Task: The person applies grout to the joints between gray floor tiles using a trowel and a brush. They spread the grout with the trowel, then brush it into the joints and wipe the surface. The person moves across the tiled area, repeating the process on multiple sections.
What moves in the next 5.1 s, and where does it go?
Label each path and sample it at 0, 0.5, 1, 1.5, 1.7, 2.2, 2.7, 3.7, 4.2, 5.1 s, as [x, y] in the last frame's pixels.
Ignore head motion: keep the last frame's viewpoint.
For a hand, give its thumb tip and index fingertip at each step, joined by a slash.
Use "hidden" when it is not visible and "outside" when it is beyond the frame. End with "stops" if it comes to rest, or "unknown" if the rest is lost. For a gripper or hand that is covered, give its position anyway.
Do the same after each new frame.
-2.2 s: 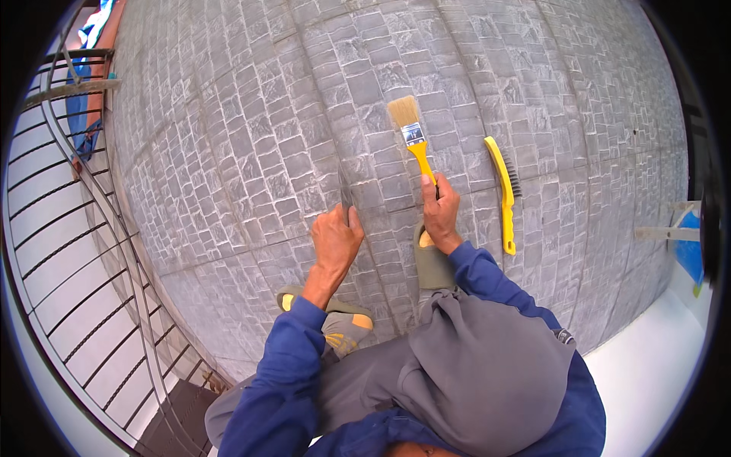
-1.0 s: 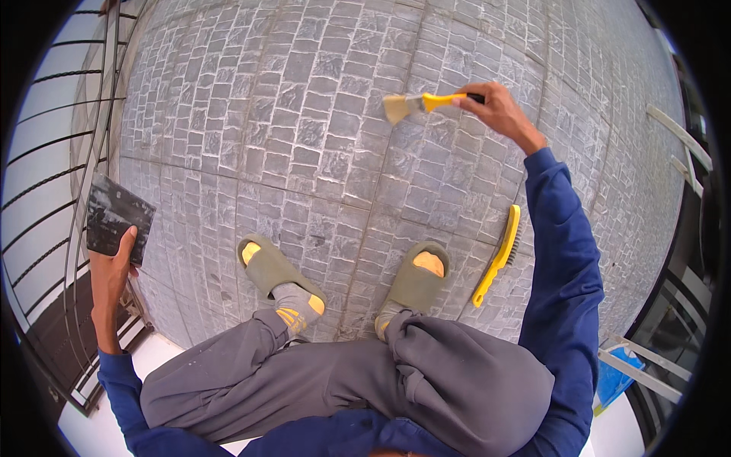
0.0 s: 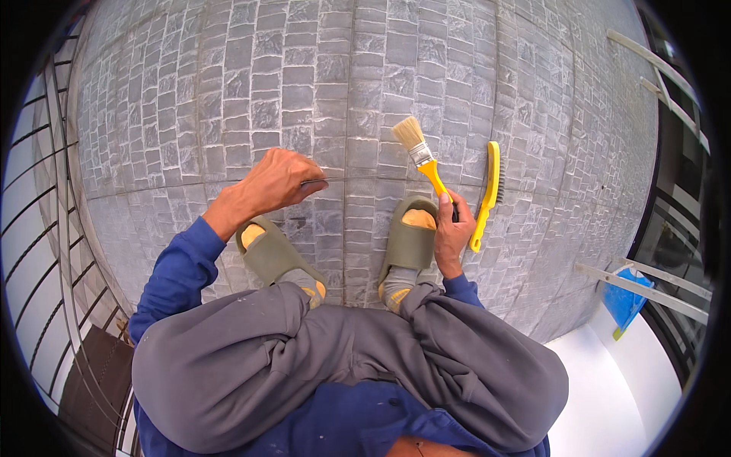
yellow-handled paintbrush: [426, 166] [420, 159] [423, 157] [424, 157] [424, 156] [419, 158] [417, 157] [412, 154] [413, 153] [422, 152]
flat dark metal scraper trowel: [314, 182] [359, 200] [249, 202] [129, 214] [134, 185] [340, 216] [343, 191] [314, 194] [333, 182] [259, 186]
left hand: [319, 188]/[317, 180] [326, 198]/[324, 196] [225, 202]/[234, 191] [114, 226]/[118, 210] [137, 199]/[133, 190] [317, 205]/[334, 191] [310, 197]/[328, 179] [273, 206]/[296, 192] [311, 190]/[310, 189] [242, 189]/[242, 187]
right hand: [442, 195]/[441, 192] [439, 185]/[436, 185] [440, 184]/[439, 184] [442, 184]/[440, 184] [442, 183]/[439, 182] [437, 186]/[436, 184] [434, 183]/[433, 182] [430, 180]/[430, 177] [430, 179]/[430, 178] [441, 178]/[437, 177]

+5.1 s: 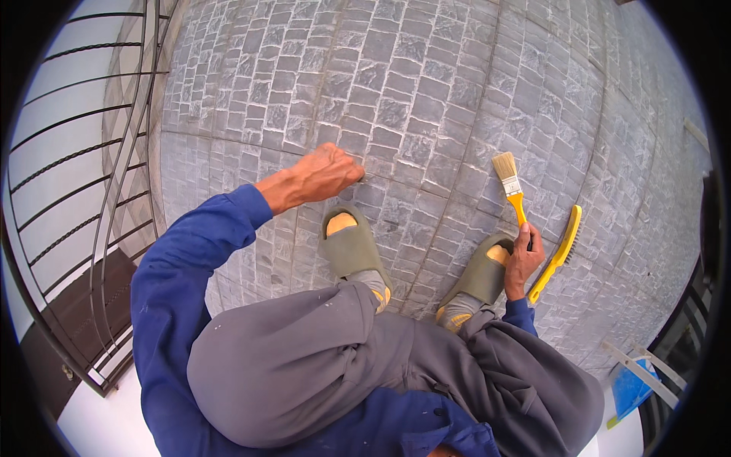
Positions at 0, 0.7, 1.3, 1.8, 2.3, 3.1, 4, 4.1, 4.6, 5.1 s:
yellow-handled paintbrush: [515, 197] [533, 190] [521, 173] [525, 186] [530, 172] [451, 89] [246, 78] outside [230, 186] [210, 216]
flat dark metal scraper trowel: [361, 178] [238, 152] [192, 182] [189, 148] [191, 184] [246, 244] [263, 323] stops
left hand: [343, 175]/[343, 174] [239, 157]/[236, 150] [172, 188]/[179, 188] [176, 146]/[184, 151] [191, 181]/[199, 180] [248, 250]/[264, 251] [260, 328]/[282, 322] [260, 329]/[282, 323] [253, 329]/[274, 326] [261, 327]/[278, 330]
right hand: [526, 225]/[521, 224] [544, 221]/[535, 221] [545, 206]/[531, 210] [546, 219]/[532, 228] [563, 198]/[552, 217] [520, 91]/[514, 92] [252, 78]/[266, 69] outside [238, 183]/[244, 175] [220, 217]/[227, 209]

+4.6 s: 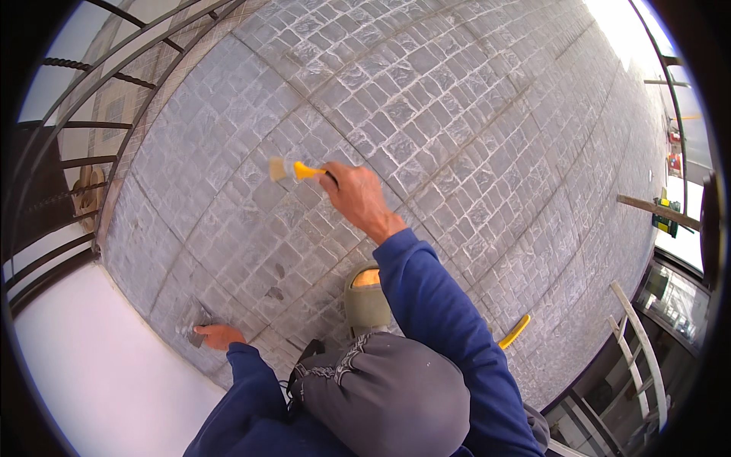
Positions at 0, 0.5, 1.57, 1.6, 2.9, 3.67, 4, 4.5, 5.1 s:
yellow-handled paintbrush: [303, 171] [258, 190] [587, 193] [588, 186] [498, 255] [503, 207] [559, 155] [574, 137] [601, 190]
right hand: [320, 178]/[327, 172] [283, 204]/[288, 198] [571, 215]/[573, 210] [593, 211]/[596, 207] [524, 253]/[524, 245] [532, 202]/[535, 196] [571, 172]/[575, 174] [574, 144]/[581, 153] [598, 190]/[602, 196]

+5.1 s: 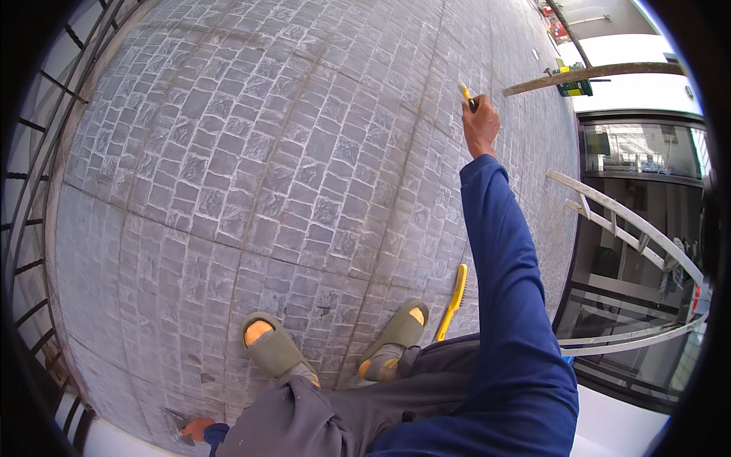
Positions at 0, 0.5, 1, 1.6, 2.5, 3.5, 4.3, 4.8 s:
yellow-handled paintbrush: [468, 97] [377, 169] [385, 121] [407, 106] [463, 142] [420, 236] [415, 243] [415, 243]
flat dark metal scraper trowel: [179, 426] [152, 407] [114, 371] [116, 278] [238, 225] [265, 98] [279, 48] [295, 46]
left hand: [178, 433]/[194, 427] [152, 410]/[167, 406] [109, 377]/[118, 375] [112, 292]/[119, 285] [218, 232]/[223, 224] [261, 94]/[254, 95] [288, 60]/[279, 62] [300, 58]/[288, 57]
right hand: [463, 100]/[473, 102] [396, 149]/[398, 149] [401, 114]/[403, 112] [430, 112]/[432, 116] [484, 150]/[479, 151] [439, 249]/[432, 250] [421, 309]/[425, 300] [407, 311]/[412, 301]

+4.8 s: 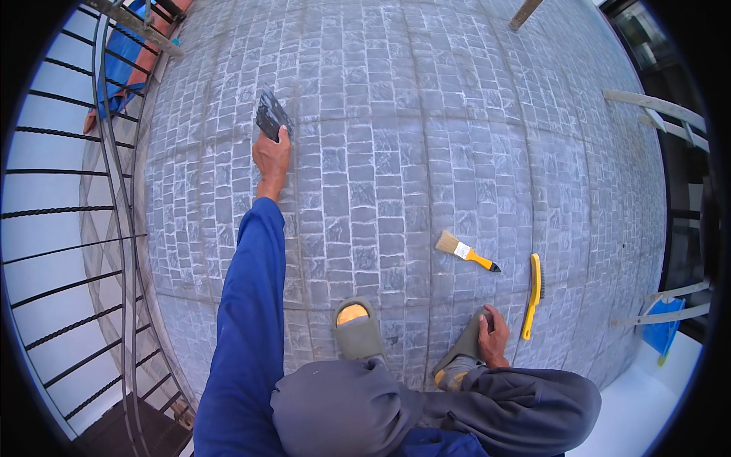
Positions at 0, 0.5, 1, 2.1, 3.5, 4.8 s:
flat dark metal scraper trowel: [273, 117] [272, 115] [271, 117] [273, 190] [271, 114] [285, 312]
left hand: [283, 125]/[274, 128] [285, 126]/[284, 141] [280, 124]/[276, 129] [286, 205]/[279, 216] [286, 128]/[279, 142] [296, 323]/[292, 328]
right hand: [482, 318]/[487, 307] [478, 310]/[480, 302] [465, 305]/[466, 295] [477, 309]/[478, 304] stops

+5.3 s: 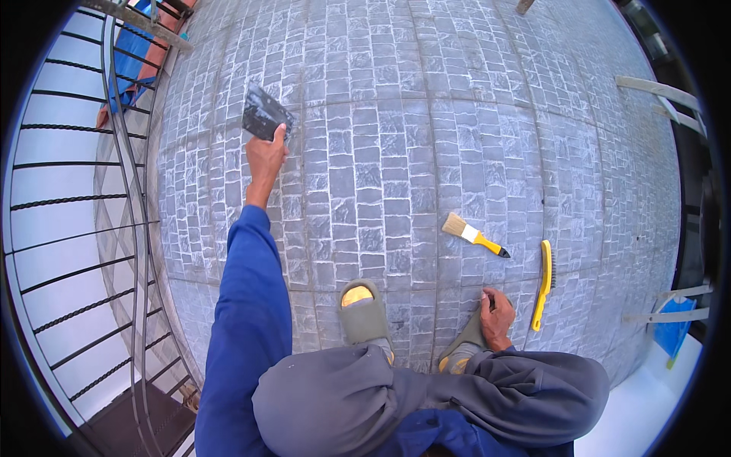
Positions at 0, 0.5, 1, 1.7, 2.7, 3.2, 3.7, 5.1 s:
flat dark metal scraper trowel: [266, 114] [283, 97] [286, 191] [295, 289] [280, 100] [281, 157] [291, 274] [283, 101]
left hand: [284, 124]/[282, 136] [296, 114]/[288, 126] [296, 205]/[292, 215] [306, 309]/[297, 319] [293, 113]/[283, 127] [297, 173]/[288, 188] [305, 286]/[301, 292] [296, 116]/[289, 126]

